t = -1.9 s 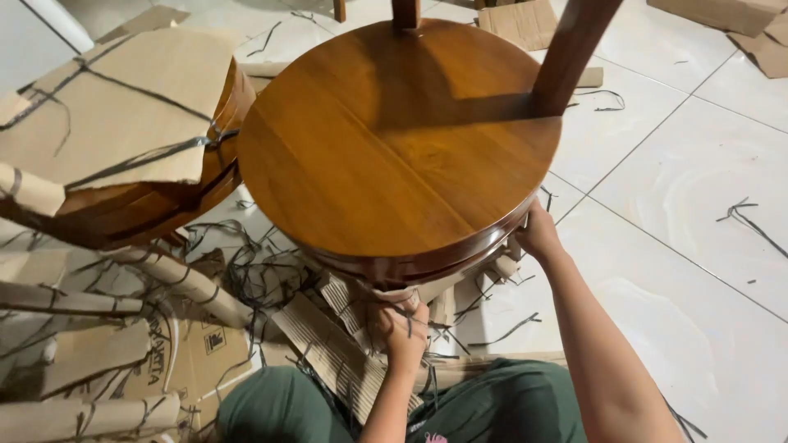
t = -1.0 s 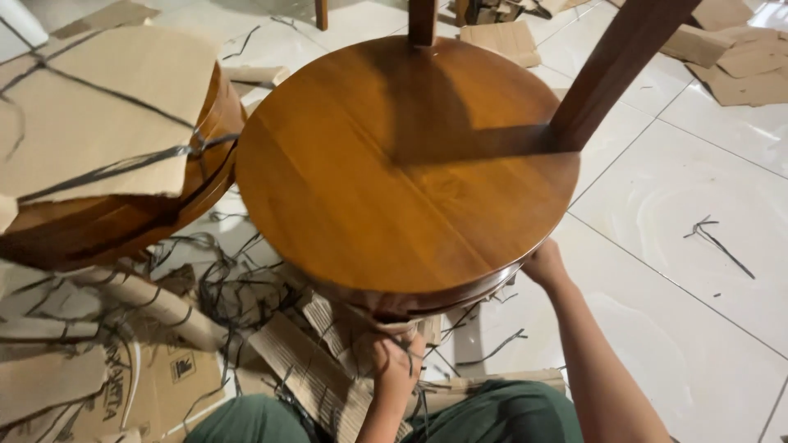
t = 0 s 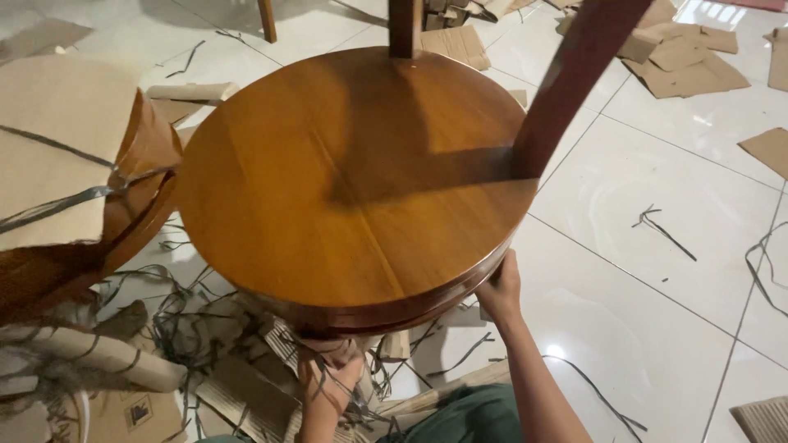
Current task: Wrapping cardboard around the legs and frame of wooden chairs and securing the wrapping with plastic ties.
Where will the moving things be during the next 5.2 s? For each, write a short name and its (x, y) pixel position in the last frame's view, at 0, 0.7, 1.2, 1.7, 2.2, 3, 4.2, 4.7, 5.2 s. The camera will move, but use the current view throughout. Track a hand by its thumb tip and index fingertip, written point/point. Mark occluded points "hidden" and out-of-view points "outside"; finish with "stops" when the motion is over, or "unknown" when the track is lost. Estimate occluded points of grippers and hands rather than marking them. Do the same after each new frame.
wooden chair with bare round seat: (357, 187) (370, 201) (330, 208) (293, 244) (299, 294) stops
folded cardboard sheet: (259, 406) (259, 406) (259, 406) (259, 406) (286, 417) outside outside outside (325, 433)
corrugated cardboard strip: hidden hidden hidden hidden hidden outside outside outside (260, 410)
left hand: (353, 351)/(348, 359) (308, 300)/(304, 295) (292, 279)/(291, 291) (305, 394)/(271, 346) (351, 414)/(354, 408) (328, 423)/(332, 415) (311, 438)/(312, 429) (315, 429)/(293, 381) outside/(374, 423)
right hand: (463, 273)/(490, 260) (439, 338)/(467, 315) (412, 359)/(436, 354) (410, 367)/(447, 360) (426, 402)/(443, 368) (410, 401)/(415, 386) (372, 434)/(353, 428) (393, 406)/(407, 389) (371, 402)/(387, 406)

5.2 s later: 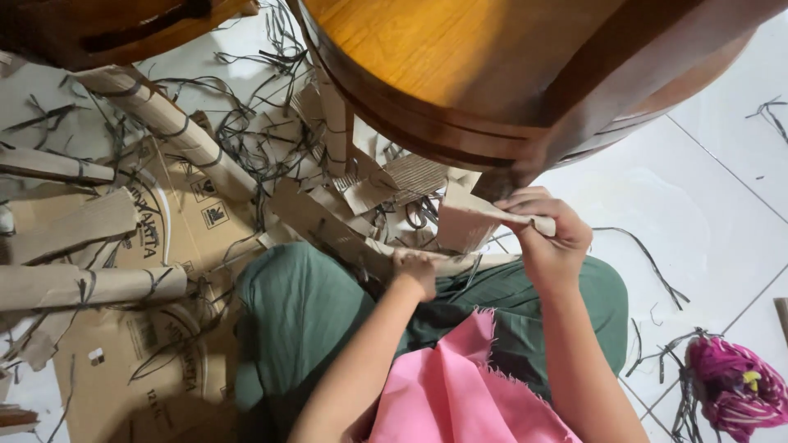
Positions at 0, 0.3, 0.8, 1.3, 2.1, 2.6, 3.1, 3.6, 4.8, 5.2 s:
folded cardboard sheet: (474, 219) (482, 218) (489, 212) (498, 207) (508, 215) (508, 212) (514, 222) (513, 212) (509, 204) (511, 214)
corrugated cardboard strip: (332, 231) (341, 252) (328, 225) stops
left hand: (430, 288)/(433, 262) (428, 318)/(448, 291) (462, 223)/(441, 197) (494, 182)/(468, 169) (487, 218)/(480, 216) (484, 222)/(480, 230) (506, 226)/(477, 177) (511, 213)/(506, 192) (494, 183)/(477, 180) (493, 199)/(487, 189)
right hand: (501, 211)/(517, 216) (512, 208)/(522, 209) (518, 199)/(540, 188) (522, 193)/(558, 175) (549, 216)/(550, 209) (547, 214)/(558, 232) (541, 218)/(558, 201) (537, 219)/(552, 218) (543, 191)/(560, 178) (554, 210)/(542, 196)

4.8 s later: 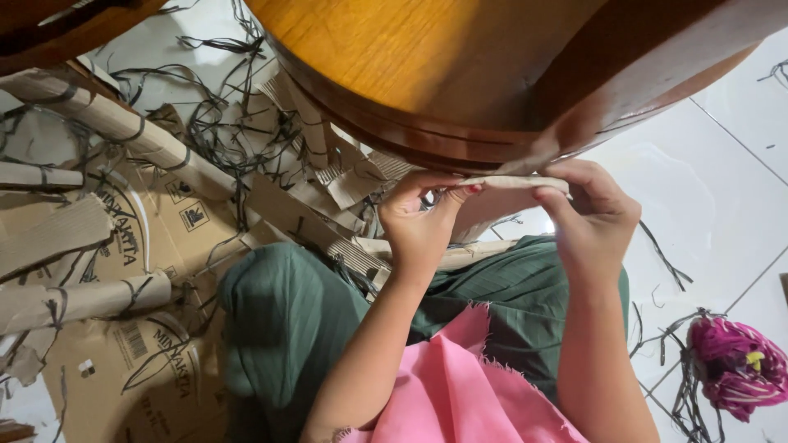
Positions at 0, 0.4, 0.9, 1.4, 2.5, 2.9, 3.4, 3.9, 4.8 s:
folded cardboard sheet: (499, 201) (501, 211) (497, 205) (502, 198) (484, 204) stops
black plastic tie: hidden hidden hidden hidden hidden hidden (449, 257) (455, 277) (621, 250)
left hand: (479, 182)/(460, 180) (479, 199)/(472, 190) (483, 189)/(474, 184) (482, 183)/(470, 182) (475, 169)/(454, 171) (422, 234)/(409, 218) (436, 266)/(432, 256) (453, 274)/(448, 261) (467, 245)/(432, 209)
right hand: (535, 186)/(553, 170) (548, 207)/(534, 191) (528, 195)/(546, 183) (549, 174)/(593, 188) (513, 187)/(529, 154) (525, 219)/(561, 190) (472, 232)/(482, 224) (487, 243)/(470, 248) (635, 266)/(637, 271)

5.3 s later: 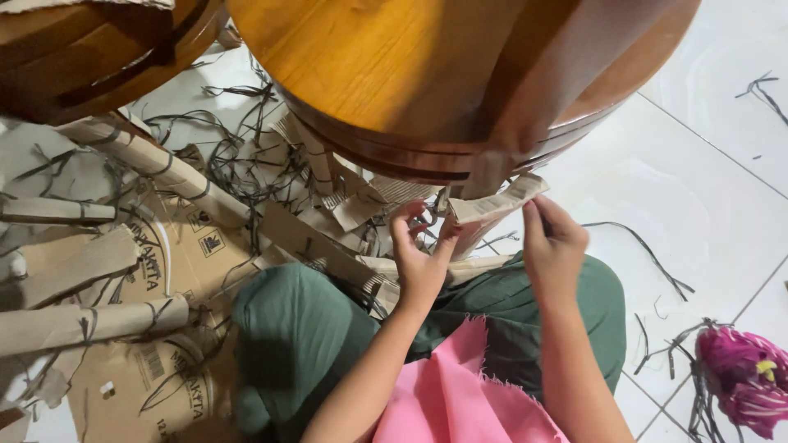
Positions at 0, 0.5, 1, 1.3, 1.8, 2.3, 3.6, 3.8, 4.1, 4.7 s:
folded cardboard sheet: (483, 215) (469, 215) (464, 215) (458, 212) (460, 211) (476, 200) stops
black plastic tie: (505, 236) (481, 251) (452, 223) (420, 201) (411, 189) (456, 214) (500, 222) (501, 221) (499, 223) (474, 212)
left hand: (463, 224)/(420, 207) (445, 215)/(387, 167) (445, 206)/(424, 200) (439, 210)/(407, 215) (375, 183)/(393, 201) (449, 239)/(458, 241) (488, 216)/(491, 217) (484, 213)/(488, 212) (480, 223)/(491, 216) (474, 209)/(478, 205)
right hand: (531, 206)/(528, 196) (497, 190)/(494, 202) (490, 220)/(489, 200) (459, 198)/(489, 198) (455, 196)/(491, 182) (454, 198)/(498, 184) (495, 233)/(503, 222) (505, 250)/(500, 248) (476, 251)/(473, 240) (493, 221)/(479, 222)

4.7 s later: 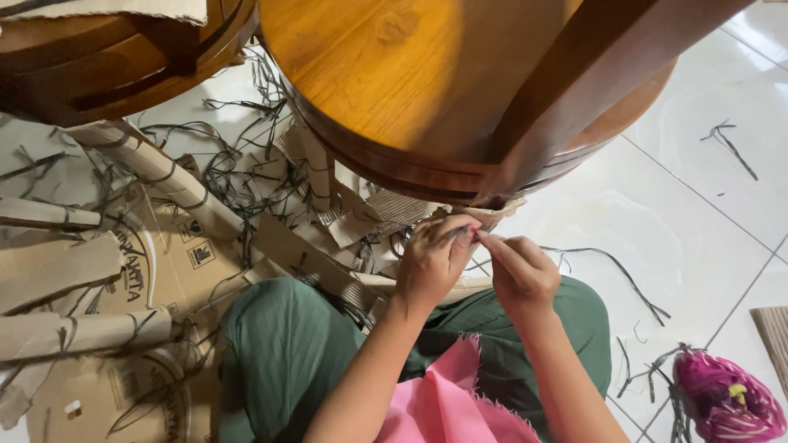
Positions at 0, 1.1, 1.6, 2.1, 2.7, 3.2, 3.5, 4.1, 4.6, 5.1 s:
black plastic tie: (474, 231) (471, 231) (459, 235) (464, 226) (455, 225) (457, 225) (467, 231) (486, 228) (478, 225) (472, 228)
left hand: (474, 229)/(478, 225) (477, 242)/(472, 235) (416, 239)/(420, 245) (422, 211)/(414, 216) (462, 247)/(449, 243) (458, 222)/(455, 228) (470, 228)/(462, 243) (477, 224)/(486, 224) (466, 236)/(476, 239) (463, 222)/(467, 219)
right hand: (491, 240)/(479, 241) (480, 237)/(476, 236) (483, 235)/(491, 239) (492, 240)/(490, 249) (485, 226)/(481, 238) (484, 228)/(484, 239) (485, 230)/(487, 238) (481, 250)/(486, 258) (480, 223)/(479, 231) (480, 235)/(471, 243)

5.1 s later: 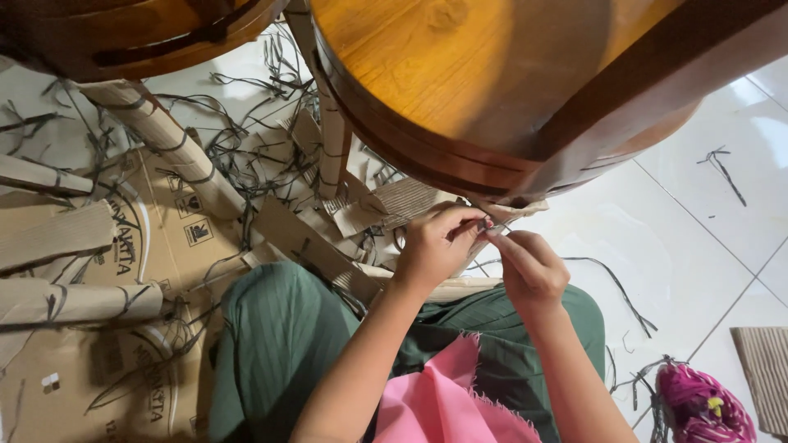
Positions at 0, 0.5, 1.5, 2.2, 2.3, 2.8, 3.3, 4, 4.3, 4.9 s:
corrugated cardboard strip: (314, 247) (314, 247) (314, 247) (314, 247) (314, 247) (314, 250) (308, 251) (349, 260) stops
black plastic tie: hidden hidden hidden hidden hidden (363, 299) (415, 282) (418, 268) (437, 262) (438, 267)
left hand: (483, 219)/(488, 216) (479, 224)/(481, 214) (482, 233)/(479, 228) (420, 224)/(418, 215) (392, 237)/(392, 224) (363, 256)/(371, 254) (397, 278)/(401, 292) (377, 240)/(379, 247) (384, 245)/(389, 235) (362, 237)/(365, 232)
right hand: (498, 233)/(489, 240) (498, 236)/(485, 235) (481, 237)/(482, 236) (516, 247)/(520, 235) (498, 266)/(499, 261) (363, 310)/(370, 296) (439, 286)/(436, 291) (467, 297)/(464, 302) (491, 279)/(486, 284) (499, 292)/(502, 304)

